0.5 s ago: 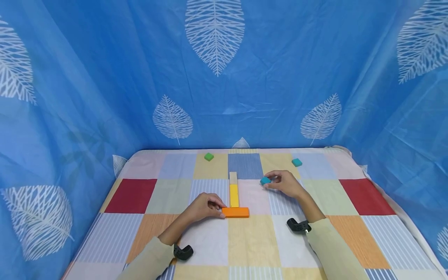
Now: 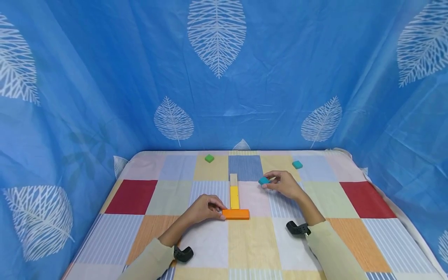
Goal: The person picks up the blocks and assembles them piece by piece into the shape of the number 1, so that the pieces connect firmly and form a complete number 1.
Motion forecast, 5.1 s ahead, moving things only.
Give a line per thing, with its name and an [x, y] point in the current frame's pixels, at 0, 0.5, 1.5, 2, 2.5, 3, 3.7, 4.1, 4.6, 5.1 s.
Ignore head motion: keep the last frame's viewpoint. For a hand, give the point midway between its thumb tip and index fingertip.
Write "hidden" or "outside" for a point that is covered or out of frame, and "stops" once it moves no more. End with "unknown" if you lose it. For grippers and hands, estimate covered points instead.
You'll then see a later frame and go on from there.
teal square block: [264, 181] [260, 179] [252, 179] [248, 174] [243, 170] [239, 166] [235, 166] [234, 167] stops
right hand: [265, 182] [261, 181] [253, 180] [249, 176] [244, 171] [239, 167] [236, 166] stops

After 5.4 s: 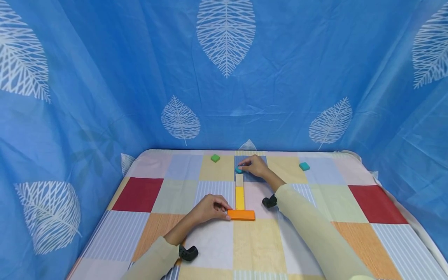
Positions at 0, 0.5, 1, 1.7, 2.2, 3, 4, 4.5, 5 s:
right hand: [240, 167] [240, 167] [240, 168] [240, 167] [250, 160] [284, 157] [308, 164] [306, 166] [304, 166]

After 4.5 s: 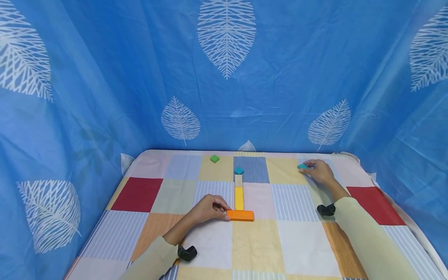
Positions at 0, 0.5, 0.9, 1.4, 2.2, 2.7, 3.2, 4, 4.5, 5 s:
teal square block: [302, 166] [301, 166] [287, 163] [265, 165] [234, 171] [230, 172] [228, 173] stops
right hand: [304, 168] [303, 167] [289, 164] [267, 166] [235, 172] [231, 173] [229, 175] [241, 166] stops

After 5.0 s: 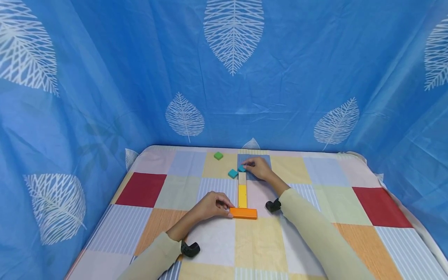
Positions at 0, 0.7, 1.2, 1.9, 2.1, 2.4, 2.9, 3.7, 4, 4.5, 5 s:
left hand: [235, 213] [235, 205] [228, 184] [233, 175] [234, 175] [234, 174] [235, 173] [235, 172] [235, 172] [232, 168] [222, 159]

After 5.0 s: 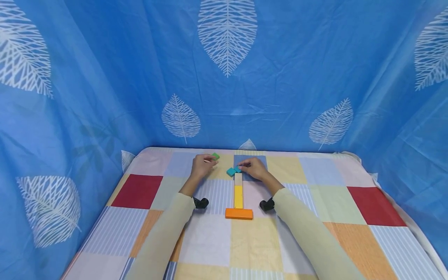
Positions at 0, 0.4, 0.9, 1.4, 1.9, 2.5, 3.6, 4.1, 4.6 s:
green square block: [216, 156] [216, 156] [215, 157] [215, 157] [216, 161] [220, 172] [226, 176] stops
left hand: [218, 160] [214, 156] [216, 158] [216, 159] [217, 163] [221, 174] [227, 179] stops

